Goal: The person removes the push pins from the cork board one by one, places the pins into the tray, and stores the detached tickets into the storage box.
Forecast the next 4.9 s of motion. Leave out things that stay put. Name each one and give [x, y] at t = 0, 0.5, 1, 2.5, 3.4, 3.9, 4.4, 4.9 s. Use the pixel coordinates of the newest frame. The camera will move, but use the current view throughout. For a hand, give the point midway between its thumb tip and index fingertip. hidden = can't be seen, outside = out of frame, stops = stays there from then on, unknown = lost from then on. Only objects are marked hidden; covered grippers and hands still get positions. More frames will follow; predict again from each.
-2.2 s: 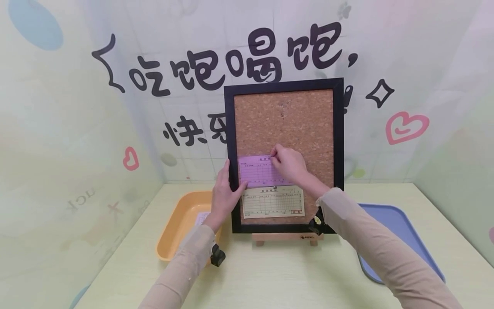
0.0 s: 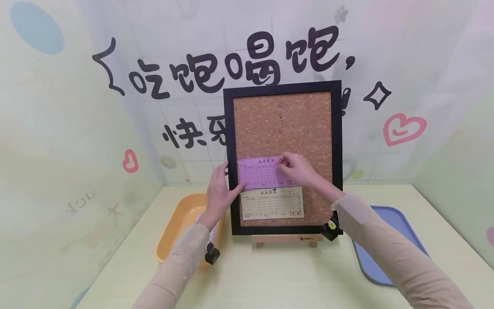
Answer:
purple ticket: [268, 173] [268, 173] [269, 172] [269, 172] [268, 172] [259, 167] [236, 169] [214, 182]
left hand: [229, 172] [229, 167] [237, 162] [235, 161] [233, 161] [221, 159] [198, 167] [175, 183]
right hand: [271, 166] [274, 170] [274, 171] [274, 171] [277, 172] [291, 174] [317, 179] [343, 187]

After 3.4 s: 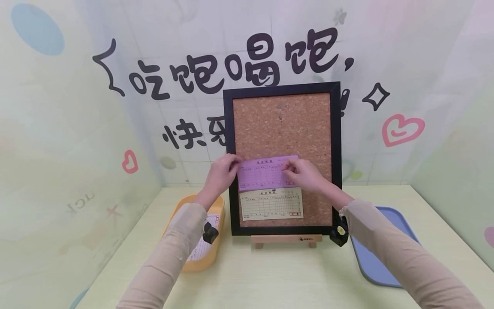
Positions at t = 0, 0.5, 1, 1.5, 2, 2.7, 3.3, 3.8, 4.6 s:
purple ticket: [268, 173] [258, 167] [235, 169] [214, 183] [194, 200] [193, 222] [202, 230] [202, 231] [205, 234]
left hand: [233, 162] [221, 160] [197, 168] [175, 183] [157, 207] [161, 229] [178, 238] [181, 239] [188, 237]
right hand: [277, 172] [291, 174] [316, 180] [342, 188] [356, 202] [364, 227] [366, 244] [367, 251] [367, 242]

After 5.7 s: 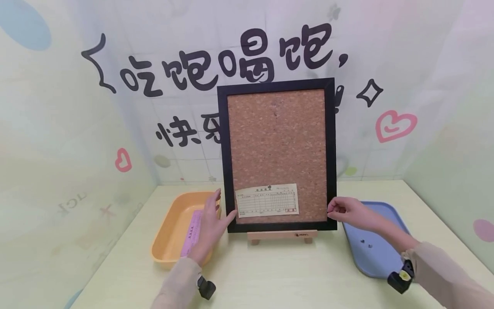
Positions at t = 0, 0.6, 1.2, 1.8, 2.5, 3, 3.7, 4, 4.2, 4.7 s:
right hand: [321, 214] [289, 205] [270, 197] [263, 189] stops

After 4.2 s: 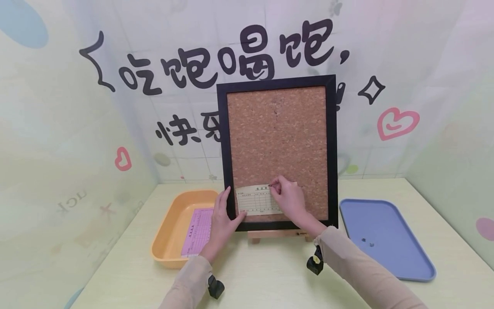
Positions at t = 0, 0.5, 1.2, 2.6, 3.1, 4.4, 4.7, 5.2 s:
right hand: [265, 186] [264, 186] [263, 187] [263, 187] [263, 188] [275, 197] stops

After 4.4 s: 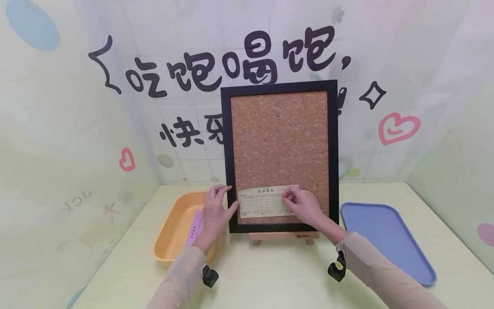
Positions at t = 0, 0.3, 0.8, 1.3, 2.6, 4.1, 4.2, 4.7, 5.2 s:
cream ticket: [269, 202] [269, 201] [269, 202] [268, 204] [206, 222] [187, 225] [187, 224] [193, 227] [200, 230]
left hand: [228, 193] [232, 192] [238, 194] [236, 195] [170, 221] [153, 229] [153, 229] [163, 230] [178, 233]
right hand: [276, 199] [276, 199] [276, 199] [277, 202] [354, 231] [361, 250] stops

